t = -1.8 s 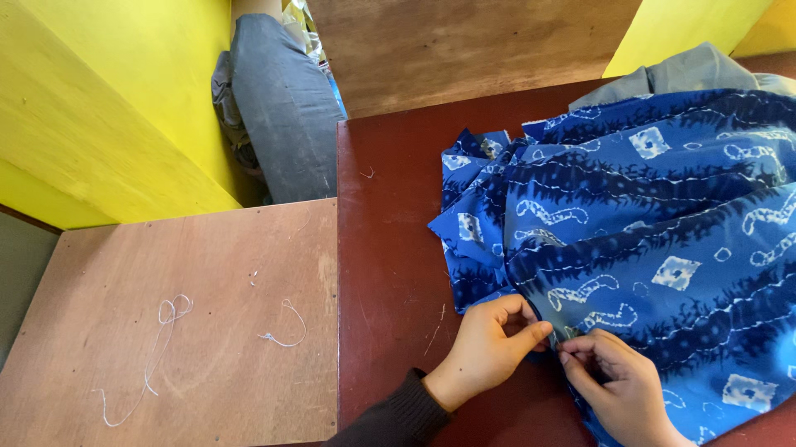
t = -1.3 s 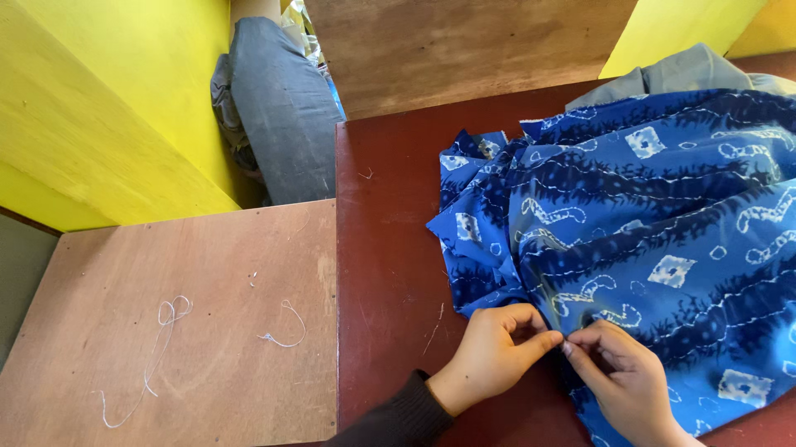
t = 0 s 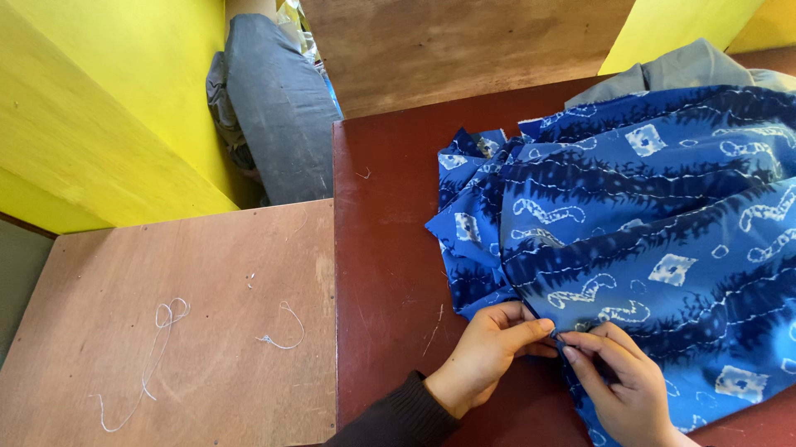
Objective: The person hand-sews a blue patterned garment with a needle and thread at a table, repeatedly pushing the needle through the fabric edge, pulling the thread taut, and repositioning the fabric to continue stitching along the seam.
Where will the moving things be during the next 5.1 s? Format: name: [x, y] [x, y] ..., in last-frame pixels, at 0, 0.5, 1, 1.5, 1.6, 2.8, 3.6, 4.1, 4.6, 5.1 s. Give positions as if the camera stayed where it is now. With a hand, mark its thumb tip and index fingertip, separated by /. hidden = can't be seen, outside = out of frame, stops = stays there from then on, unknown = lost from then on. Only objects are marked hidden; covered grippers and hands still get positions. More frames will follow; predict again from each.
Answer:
sewing needle with white thread: [557, 338] [557, 336] [560, 334] [557, 330] [560, 326] [548, 287] [610, 241] [668, 230] [553, 305] [562, 276]
left hand: [544, 320]/[553, 326] [544, 321]/[551, 324] [554, 321]/[553, 327] [549, 319]/[548, 323] [553, 322]/[549, 327] [557, 337]/[544, 335] [561, 343]/[552, 329] [566, 355]/[559, 339] [565, 355]/[543, 343] [563, 356]/[553, 340]
right hand: [569, 353]/[564, 337] [569, 353]/[564, 335] [567, 343]/[568, 338] [561, 339]/[561, 329] [561, 334]/[560, 325] [562, 287]/[553, 289] [610, 248]/[601, 251] [690, 215]/[684, 209] [564, 337]/[545, 312] [567, 296]/[563, 291]

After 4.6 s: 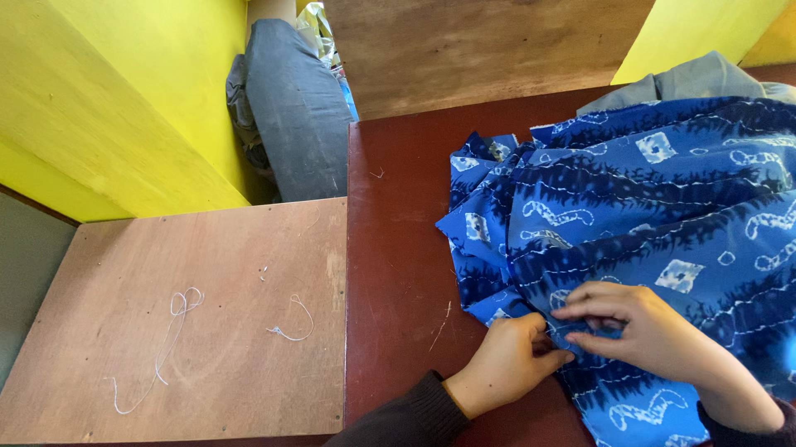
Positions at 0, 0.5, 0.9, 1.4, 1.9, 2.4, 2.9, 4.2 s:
sewing needle with white thread: [560, 309] [570, 281] [583, 255] [602, 234] [603, 184] [558, 299] [562, 280] [782, 207]
left hand: [571, 360]/[549, 347] [569, 361]/[559, 344] [569, 359]/[559, 344] [569, 358]/[562, 344] [571, 364]/[558, 349] [567, 344]/[543, 347] [567, 343]/[549, 343] [555, 329]/[553, 317]
right hand: [570, 341]/[552, 317] [574, 301]/[570, 296] [582, 279]/[578, 275] [595, 257]/[591, 252] [590, 207]/[590, 202] [565, 338]/[550, 314] [559, 311]/[560, 298] [793, 225]/[795, 205]

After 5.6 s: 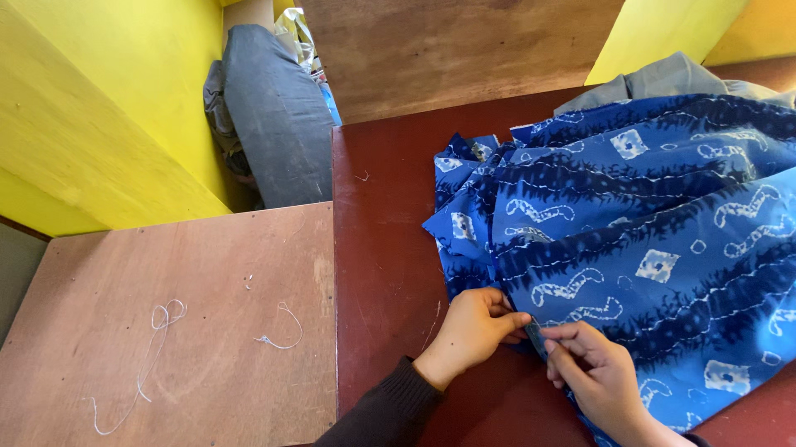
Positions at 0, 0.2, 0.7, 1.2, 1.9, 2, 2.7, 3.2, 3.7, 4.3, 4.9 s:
sewing needle with white thread: [537, 328] [536, 329] [536, 333] [535, 333] [538, 330] [539, 330] [539, 332] [538, 331] [539, 329] [548, 319] [543, 311]
right hand: [552, 347]/[543, 337] [549, 352]/[543, 342] [549, 356]/[544, 346] [547, 355]/[542, 344] [545, 341]/[542, 338] [545, 340]/[543, 337] [550, 346]/[543, 333] [548, 347]/[540, 329] [552, 343]/[543, 330] [559, 331]/[560, 318] [579, 300]/[580, 275]

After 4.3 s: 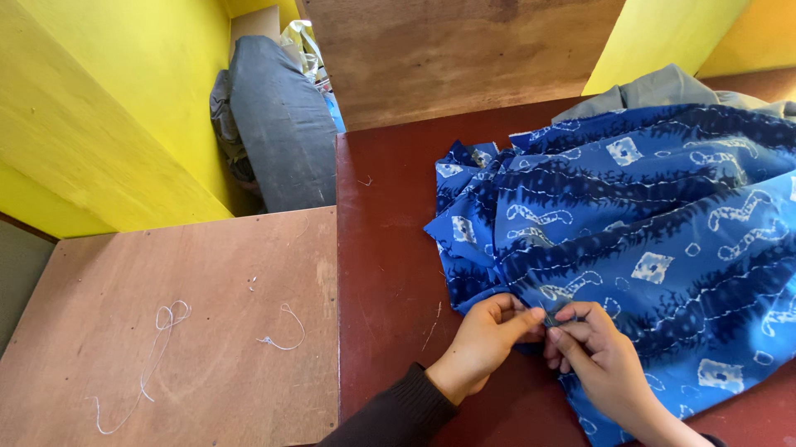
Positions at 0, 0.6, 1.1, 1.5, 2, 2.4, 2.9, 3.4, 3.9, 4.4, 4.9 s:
sewing needle with white thread: [547, 323] [542, 315] [538, 307] [538, 317] [537, 298] [541, 291] [541, 293] [594, 245] [683, 213] [539, 299] [563, 267]
left hand: [535, 312]/[534, 319] [537, 310]/[529, 314] [545, 321]/[538, 319] [540, 323]/[532, 324] [541, 319]/[537, 324] [540, 317]/[537, 320] [542, 319]/[538, 326] [550, 338]/[534, 329] stops
right hand: [558, 335]/[558, 322] [577, 303]/[578, 279] [545, 297]/[542, 298] [545, 313]/[546, 315] [547, 295]/[541, 296] [554, 290]/[549, 291] [552, 295]/[546, 291] [609, 240]/[598, 237] [692, 216]/[691, 203] [548, 333]/[537, 308] [566, 292]/[555, 287]

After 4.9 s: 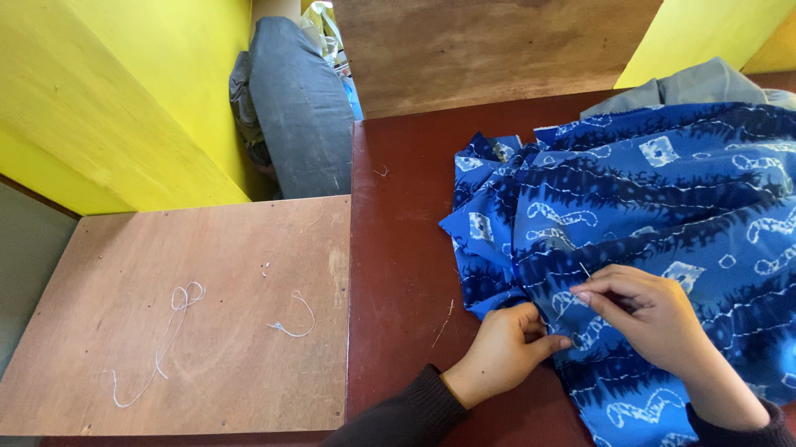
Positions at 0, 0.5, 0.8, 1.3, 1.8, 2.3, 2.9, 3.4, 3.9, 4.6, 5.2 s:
sewing needle with white thread: [585, 271] [623, 243] [558, 286] [558, 281] [551, 275] [569, 251] [559, 321] [552, 335] stops
left hand: [568, 344]/[554, 334] [568, 344]/[548, 337] [567, 342]/[546, 338] [566, 341]/[540, 334] [557, 333]/[545, 325] [556, 334]/[534, 328] [546, 315]/[542, 317] [543, 319]/[536, 321] stops
right hand: [587, 297]/[575, 291] [609, 259]/[602, 253] [566, 320]/[552, 293] [565, 324]/[554, 302] [554, 300]/[553, 294] [557, 271]/[556, 262] [593, 322]/[584, 312] [576, 348]/[565, 340] [567, 347]/[559, 341] stops

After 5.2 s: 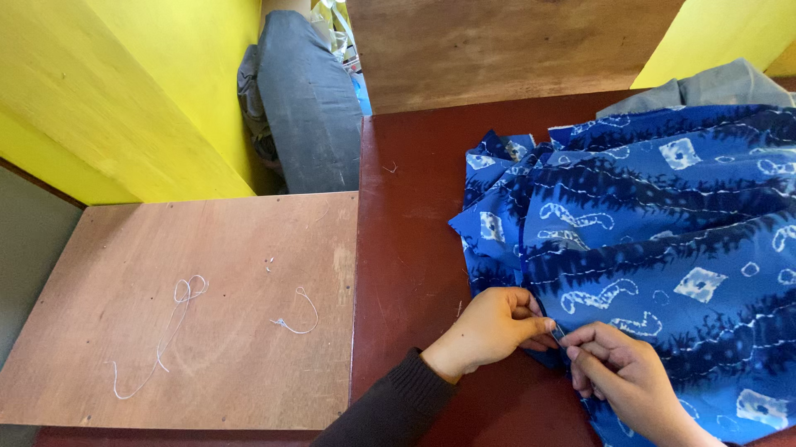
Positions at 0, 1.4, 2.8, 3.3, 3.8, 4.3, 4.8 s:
left hand: [551, 321]/[545, 324] [553, 306]/[551, 322] [555, 307]/[555, 321] [562, 313]/[561, 323] [558, 308]/[556, 314] [557, 307]/[552, 309] [562, 319]/[549, 323]
right hand: [577, 354]/[568, 344] [578, 347]/[568, 330] [580, 347]/[564, 328] [583, 340]/[570, 333] [580, 340]/[569, 331] [583, 345]/[569, 329] [577, 335]/[563, 328]

